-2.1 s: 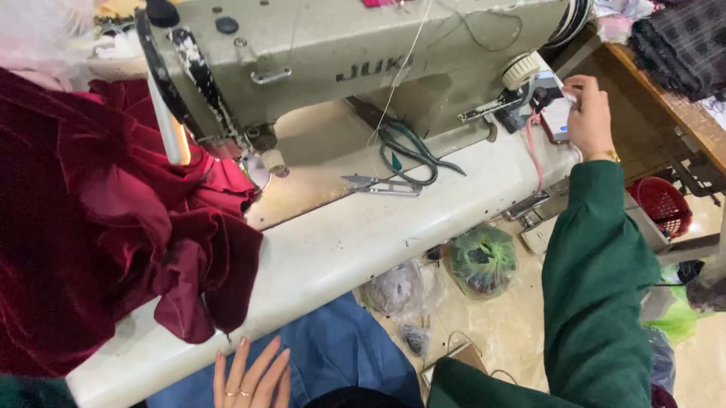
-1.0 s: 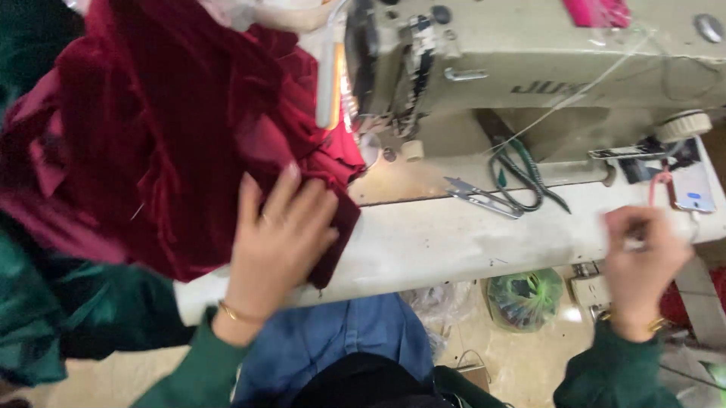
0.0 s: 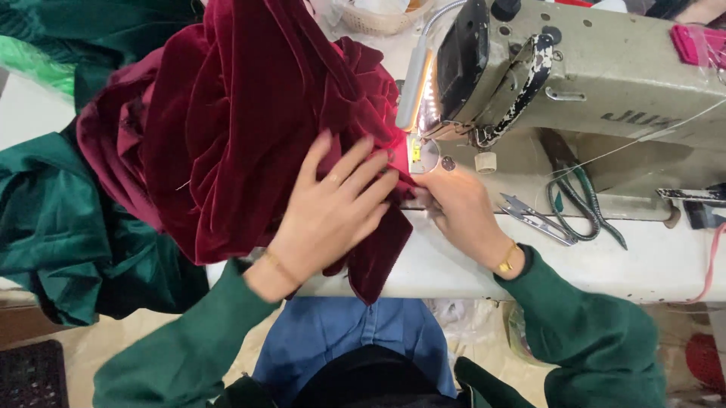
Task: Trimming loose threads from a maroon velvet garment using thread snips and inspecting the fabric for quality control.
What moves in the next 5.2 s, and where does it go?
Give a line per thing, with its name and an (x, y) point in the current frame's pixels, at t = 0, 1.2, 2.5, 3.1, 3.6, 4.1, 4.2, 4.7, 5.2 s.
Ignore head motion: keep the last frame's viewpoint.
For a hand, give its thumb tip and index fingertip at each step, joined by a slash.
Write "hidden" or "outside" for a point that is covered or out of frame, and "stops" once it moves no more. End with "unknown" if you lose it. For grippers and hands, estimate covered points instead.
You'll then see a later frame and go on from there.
maroon velvet garment: (250, 136) (243, 140) (244, 145) (251, 147) (251, 142) (247, 153) stops
metal thread snips: (422, 202) (522, 156) (390, 194) (497, 198) (437, 193) (425, 235) (422, 244) (379, 246) (375, 246)
left hand: (387, 196)/(390, 179) (320, 236)/(319, 229) (333, 226)/(325, 226) (329, 238)/(318, 236) (377, 255)/(372, 239) (373, 246)/(377, 238) (371, 250)/(372, 241) (362, 259)/(345, 250) (365, 260)/(344, 251)
right hand: (428, 193)/(417, 184) (526, 135)/(532, 154) (379, 200)/(372, 169) (469, 193)/(473, 194) (422, 187)/(421, 184) (385, 273)/(388, 271) (383, 267)/(386, 265) (373, 244)/(380, 238) (367, 248)/(382, 242)

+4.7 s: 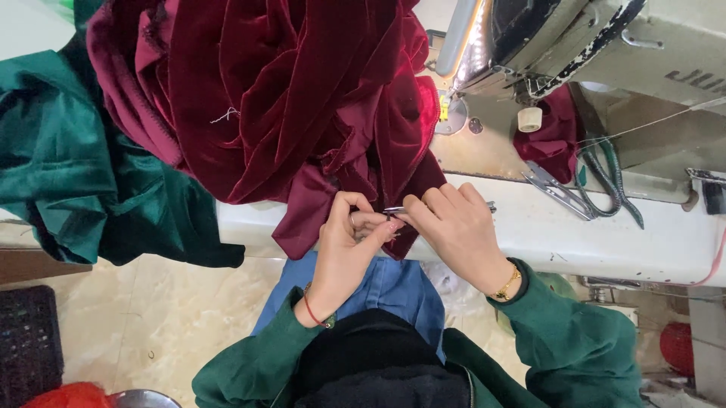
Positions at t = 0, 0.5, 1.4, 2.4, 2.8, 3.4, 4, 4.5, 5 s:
maroon velvet garment: (272, 102) (271, 102) (282, 100) (278, 101) (276, 98) (283, 100) (278, 72) (269, 67) (319, 71)
metal thread snips: (406, 211) (402, 211) (390, 205) (365, 216) (388, 208) (454, 173) (467, 201) (469, 217) (478, 228)
left hand: (389, 224)/(372, 213) (393, 224)/(371, 214) (347, 183)/(350, 178) (358, 237)/(361, 232) (359, 245)/(366, 242) (409, 104)/(433, 99) (430, 39)/(425, 41) outside outside
right hand: (400, 208)/(408, 203) (394, 212)/(409, 208) (374, 212)/(373, 177) (358, 217)/(372, 208) (364, 214)/(377, 196) (443, 174)/(432, 140) (467, 205)/(449, 181) (480, 225)/(448, 193) (447, 234)/(448, 199)

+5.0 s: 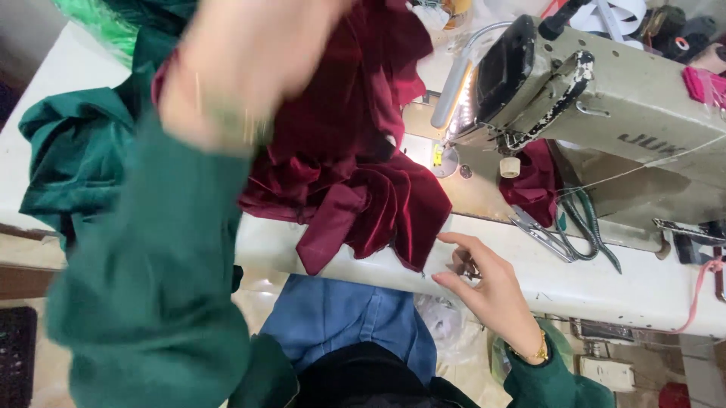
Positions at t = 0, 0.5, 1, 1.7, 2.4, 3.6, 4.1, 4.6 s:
maroon velvet garment: (335, 125) (299, 138) (298, 139) (312, 140) (324, 138) (286, 97) stops
metal thread snips: (467, 267) (397, 204) (375, 187) (396, 218) (311, 243) (461, 244) (462, 244) (475, 255)
left hand: outside/(339, 14) (338, 198)/(346, 201) (352, 209)/(359, 214) (276, 250)/(291, 236) (292, 258)/(305, 265) unknown
right hand: (439, 271)/(440, 239) (382, 209)/(396, 196) (367, 195)/(380, 194) (379, 221)/(392, 214) (309, 250)/(321, 240) (448, 245)/(461, 240) (446, 242)/(459, 238) (460, 243)/(472, 247)

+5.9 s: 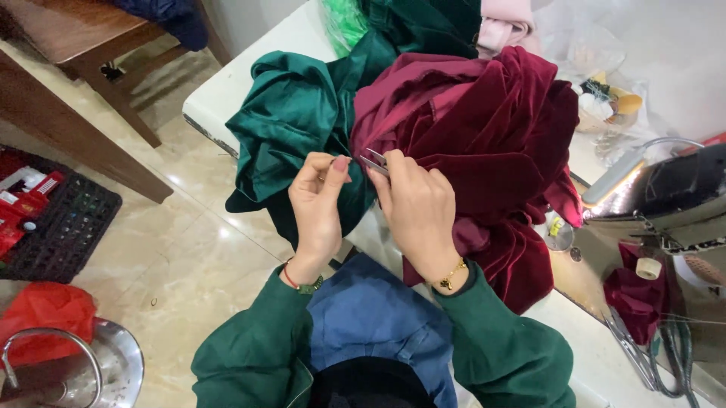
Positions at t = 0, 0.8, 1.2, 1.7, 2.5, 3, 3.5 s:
maroon velvet garment: (471, 147) (466, 147) (467, 150) (470, 154) (469, 155) (457, 195) (457, 195)
metal thread snips: (378, 164) (472, 161) (467, 176) (382, 230) (365, 236) (527, 281) (535, 280)
left hand: (342, 157)/(346, 179) (381, 184)/(379, 164) (392, 182)/(397, 176) (345, 239)/(353, 238) (358, 246)/(364, 241) (629, 76)/(631, 76) unknown
right hand: (368, 170)/(387, 169) (455, 161)/(470, 158) (450, 176)/(464, 172) (375, 239)/(384, 227) (367, 238)/(376, 237) (511, 278)/(525, 276) (523, 277)/(533, 277)

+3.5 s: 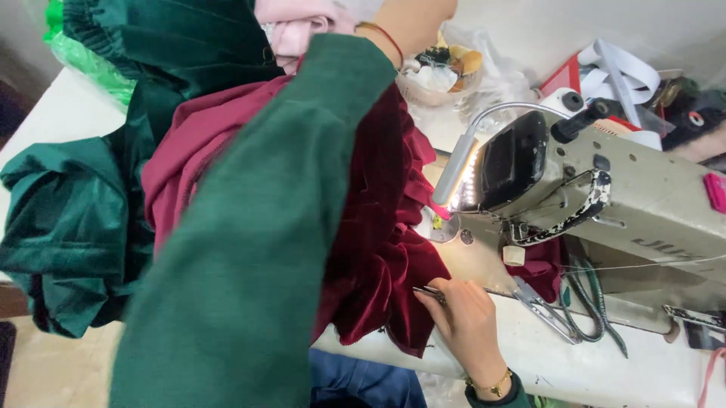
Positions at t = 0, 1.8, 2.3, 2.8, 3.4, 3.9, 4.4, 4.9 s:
maroon velvet garment: (363, 204) hidden (283, 145) (272, 123) (276, 139) (270, 143) (282, 154) (286, 160)
metal thread snips: (431, 294) (427, 288) (517, 341) (594, 363) (466, 343) (436, 342) (333, 304) (329, 302)
right hand: (418, 295)/(428, 291) (405, 292)/(419, 271) (506, 330)/(501, 321) (575, 335)/(576, 340) (434, 333)/(431, 318) (406, 334)/(403, 319) (331, 310)/(337, 301) (326, 309)/(333, 299)

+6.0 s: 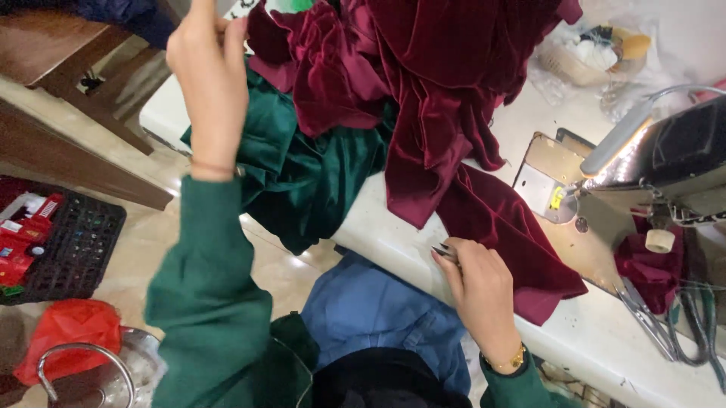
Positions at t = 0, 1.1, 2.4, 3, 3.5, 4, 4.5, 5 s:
maroon velvet garment: (431, 85) (431, 98) (432, 99) (436, 83) (436, 83) (436, 83) (446, 63) (452, 34)
metal thread snips: (448, 254) (319, 242) (297, 241) (458, 322) (541, 303) (540, 298) (475, 198) (410, 96)
left hand: (241, 24)/(231, 26) (275, 245)/(278, 240) (281, 257)/(283, 253) (426, 231)/(427, 230) (648, 8)/(632, 11) outside/(598, 7) (338, 65)/(306, 69) (362, 39)/(343, 24)
right hand: (438, 255)/(448, 252) (317, 248)/(323, 238) (296, 251)/(297, 237) (441, 290)/(447, 278) (538, 287)/(539, 279) (534, 279)/(536, 272) (459, 219)/(442, 189) (404, 94)/(432, 43)

